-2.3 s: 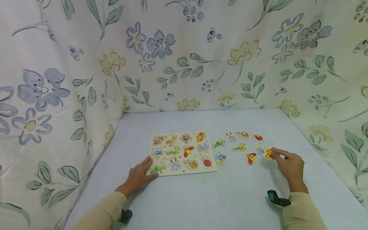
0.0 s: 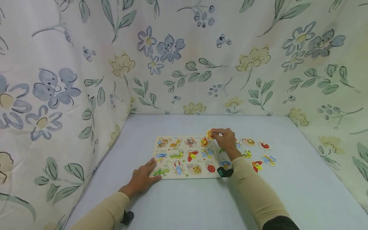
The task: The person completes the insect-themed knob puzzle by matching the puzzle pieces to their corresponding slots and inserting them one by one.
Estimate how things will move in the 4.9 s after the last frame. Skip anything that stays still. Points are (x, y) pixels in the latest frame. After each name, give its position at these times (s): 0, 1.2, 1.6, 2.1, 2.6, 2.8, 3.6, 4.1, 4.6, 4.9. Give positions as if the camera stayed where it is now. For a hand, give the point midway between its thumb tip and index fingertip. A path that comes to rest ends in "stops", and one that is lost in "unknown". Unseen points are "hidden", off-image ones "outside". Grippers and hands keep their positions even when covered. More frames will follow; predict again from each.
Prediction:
yellow and red bee puzzle piece: (210, 134) (204, 142) stops
blue fly puzzle piece: (225, 164) (225, 164) (225, 164) (225, 164) (225, 164) (225, 164) (225, 164) (225, 165) (222, 160) (214, 154)
right hand: (212, 132) (204, 140) (203, 141) (208, 138) (220, 137) (222, 143) (224, 163) (224, 166) (221, 158) (214, 153)

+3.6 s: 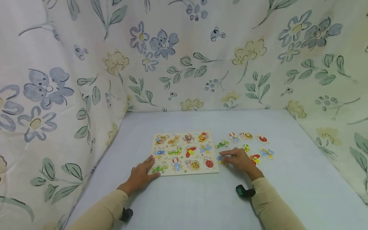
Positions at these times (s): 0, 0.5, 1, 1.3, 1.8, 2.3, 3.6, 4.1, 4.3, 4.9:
blue fly puzzle piece: (222, 160) (222, 160) (219, 155) (211, 150) (197, 146) (183, 143) (157, 153) stops
right hand: (221, 158) (222, 161) (218, 154) (211, 148) (197, 145) (182, 144) (156, 151) (155, 154) stops

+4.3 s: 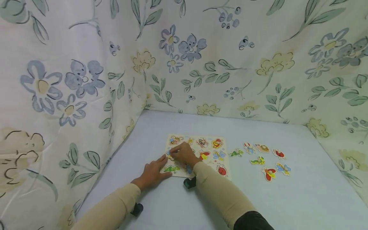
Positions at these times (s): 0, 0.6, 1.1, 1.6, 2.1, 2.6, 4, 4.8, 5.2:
right hand: (169, 154) (169, 155) (169, 154) (178, 146) (196, 142) (216, 142) (258, 152) (260, 159) (261, 160)

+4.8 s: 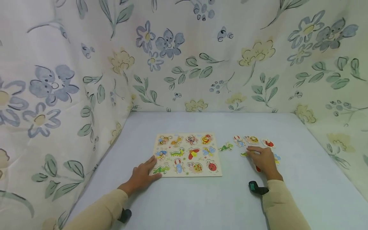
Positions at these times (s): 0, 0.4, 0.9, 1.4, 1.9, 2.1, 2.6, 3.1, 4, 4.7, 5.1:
green caterpillar puzzle piece: (246, 154) (245, 154) (242, 147) (228, 144) (213, 143) (207, 142) (192, 144) (180, 145) (175, 153) stops
right hand: (248, 152) (249, 153) (244, 146) (229, 142) (214, 140) (209, 141) (193, 142) (181, 144) (174, 150) (174, 154) (174, 154)

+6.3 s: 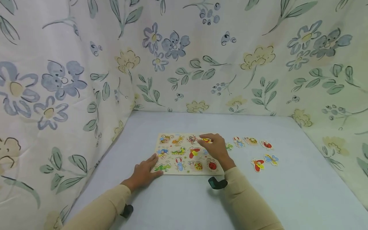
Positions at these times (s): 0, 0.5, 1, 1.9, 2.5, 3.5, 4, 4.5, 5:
red-winged firefly puzzle piece: (258, 165) (258, 165) (258, 165) (258, 165) (258, 165) (248, 154) (231, 146) (216, 143) (204, 144)
right hand: (199, 139) (213, 140) (235, 144) (257, 154) (257, 162) (248, 150) (230, 142) (215, 139) (202, 140)

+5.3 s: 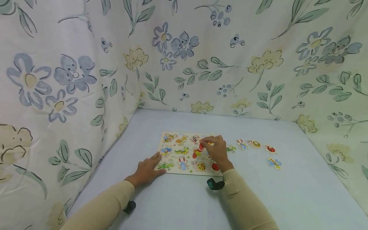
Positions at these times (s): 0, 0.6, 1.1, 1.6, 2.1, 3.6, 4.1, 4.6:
red-winged firefly puzzle piece: (202, 146) (197, 150) stops
right hand: (201, 141) (195, 145) (195, 150) (194, 151) (200, 148) (259, 148) (273, 154) (277, 161)

